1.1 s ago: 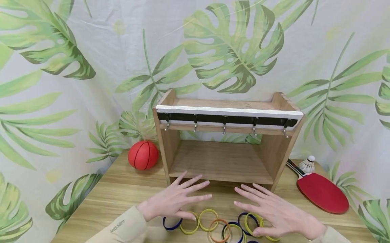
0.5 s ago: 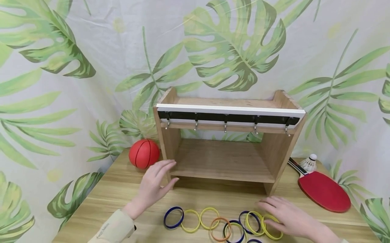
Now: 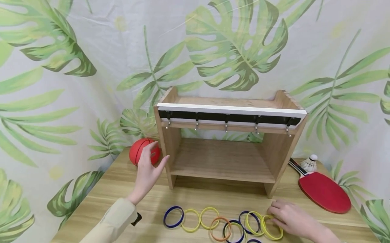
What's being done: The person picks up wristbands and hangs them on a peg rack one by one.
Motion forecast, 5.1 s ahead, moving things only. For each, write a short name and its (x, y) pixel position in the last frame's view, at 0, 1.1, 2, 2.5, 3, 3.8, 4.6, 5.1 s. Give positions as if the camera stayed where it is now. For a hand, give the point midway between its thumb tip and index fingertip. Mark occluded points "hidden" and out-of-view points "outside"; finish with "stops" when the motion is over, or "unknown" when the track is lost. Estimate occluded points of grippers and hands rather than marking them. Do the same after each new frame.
yellow wristband: (272, 227) (258, 216) (183, 148) (172, 134) (169, 136) stops
yellow wristband: (255, 223) (255, 223) (255, 223) (255, 223) (255, 223) (255, 223) (255, 223) (250, 208)
left hand: (157, 149) (162, 147) (161, 148) (161, 148) (162, 148) (161, 149) (163, 153) (164, 156)
right hand: (261, 217) (250, 206) (179, 140) (167, 126) (166, 124) (210, 180) (251, 213) (247, 198)

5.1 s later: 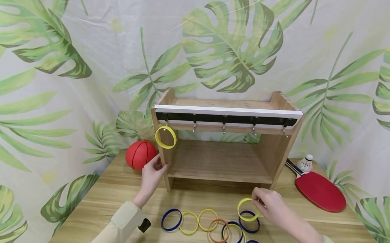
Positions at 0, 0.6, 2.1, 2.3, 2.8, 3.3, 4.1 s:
yellow wristband: (249, 209) (217, 167) (193, 139) stops
blue wristband: (249, 221) (249, 221) (249, 221) (249, 221) (250, 221) (248, 200) (224, 138)
right hand: (245, 199) (214, 160) (231, 189) (243, 204) (249, 212) (243, 191) (222, 132)

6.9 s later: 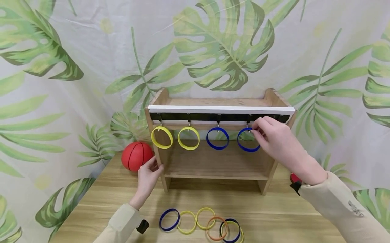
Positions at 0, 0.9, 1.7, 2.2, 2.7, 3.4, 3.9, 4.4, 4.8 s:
blue wristband: (230, 230) (230, 230) (231, 229) (239, 221) (270, 165) (276, 139) stops
right hand: (245, 131) (232, 212) (226, 216) (231, 208) (265, 157) (279, 134) (253, 183) (233, 220) (235, 220)

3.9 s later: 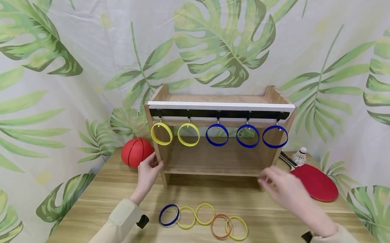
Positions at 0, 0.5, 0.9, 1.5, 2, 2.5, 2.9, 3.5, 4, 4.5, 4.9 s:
yellow wristband: (237, 228) (237, 228) (237, 227) (242, 207) (190, 172) (158, 136) (162, 135) stops
orange wristband: (221, 226) (221, 226) (221, 226) (221, 226) (221, 226) (221, 226) (221, 226) (221, 226) (221, 226) (223, 234) (212, 201)
right hand: (252, 179) (231, 215) (234, 215) (232, 197) (183, 162) (152, 127) (154, 123) (164, 144) (208, 208) (214, 215) (205, 190)

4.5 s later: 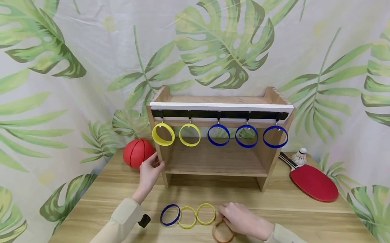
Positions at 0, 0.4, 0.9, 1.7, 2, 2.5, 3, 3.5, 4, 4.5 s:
orange wristband: (223, 232) (213, 199) (188, 140) (190, 135) stops
yellow wristband: (206, 214) (206, 214) (206, 214) (206, 214) (206, 214) (206, 214) (207, 216) (218, 185) (221, 139) (217, 136)
right hand: (215, 215) (205, 189) (185, 131) (187, 135) (196, 178) (206, 207) (208, 206) (213, 173) (217, 129) (215, 127)

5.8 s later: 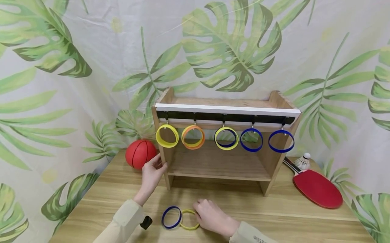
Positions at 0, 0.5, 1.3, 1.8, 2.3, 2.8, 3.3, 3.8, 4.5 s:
yellow wristband: (190, 219) (203, 206) (252, 139) stops
blue wristband: (172, 217) (172, 217) (172, 217) (172, 217) (172, 217) (173, 221) (181, 225) (206, 205) (281, 146)
right hand: (190, 212) (201, 194) (252, 130) (254, 134) (200, 191) (175, 214) (177, 212) (203, 194) (280, 137)

